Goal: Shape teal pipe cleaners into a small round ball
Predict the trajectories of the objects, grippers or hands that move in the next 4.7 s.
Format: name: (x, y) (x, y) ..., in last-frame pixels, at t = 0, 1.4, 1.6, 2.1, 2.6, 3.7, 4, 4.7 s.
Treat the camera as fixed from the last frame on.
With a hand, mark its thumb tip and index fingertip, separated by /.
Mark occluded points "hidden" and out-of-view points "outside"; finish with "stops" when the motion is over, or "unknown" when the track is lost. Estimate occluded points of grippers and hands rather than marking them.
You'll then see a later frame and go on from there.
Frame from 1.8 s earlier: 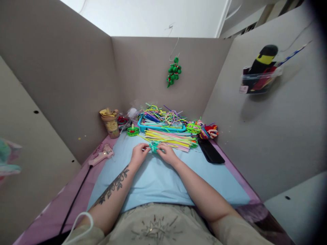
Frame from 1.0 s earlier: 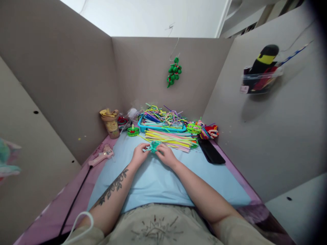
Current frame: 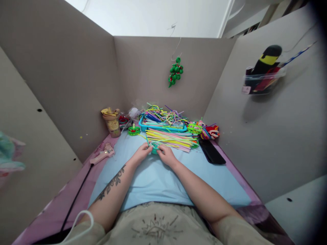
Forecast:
left hand: (153, 147)/(155, 147) (153, 152)/(152, 144) (152, 152)/(152, 150) (153, 154)/(152, 151) (154, 152)/(153, 150) (157, 151)/(157, 151) (154, 154)/(154, 147) (155, 155)/(153, 152)

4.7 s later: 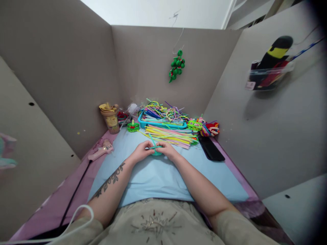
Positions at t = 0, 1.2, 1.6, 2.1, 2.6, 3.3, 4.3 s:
left hand: (154, 151)/(152, 149) (153, 145)/(151, 147) (155, 147)/(152, 150) (154, 147)/(150, 149) (152, 145)/(147, 148) (150, 144)/(147, 147) (152, 146)/(149, 136)

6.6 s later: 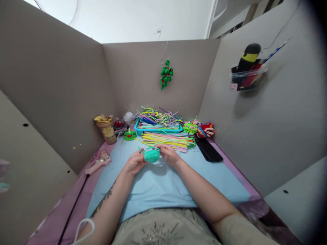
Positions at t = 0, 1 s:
right hand: (160, 148)/(155, 148) (154, 153)/(154, 150)

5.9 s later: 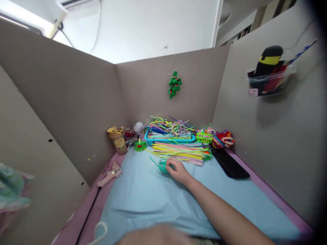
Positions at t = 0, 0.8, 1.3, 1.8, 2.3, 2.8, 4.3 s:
teal pipe cleaner ball: (163, 166) (164, 163) (164, 166) (164, 164) (164, 160) stops
left hand: outside (160, 159)/(159, 159) (160, 159)/(157, 161) (155, 161)/(158, 159) (159, 162)/(160, 161) (159, 164)/(161, 163) (162, 163)/(161, 158)

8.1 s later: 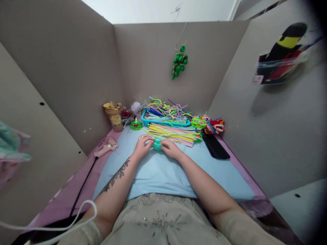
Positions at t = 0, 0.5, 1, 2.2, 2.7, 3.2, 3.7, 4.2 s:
left hand: (153, 142)/(154, 141) (155, 149)/(159, 147) (162, 154)/(161, 150) (155, 145)/(157, 144) (152, 144)/(153, 140) stops
right hand: (161, 147)/(160, 149) (163, 143)/(161, 142) (161, 144)/(161, 146) (158, 145)/(157, 145) (162, 144)/(160, 137) (163, 140)/(161, 140) (159, 147)/(153, 146) (157, 146)/(155, 144)

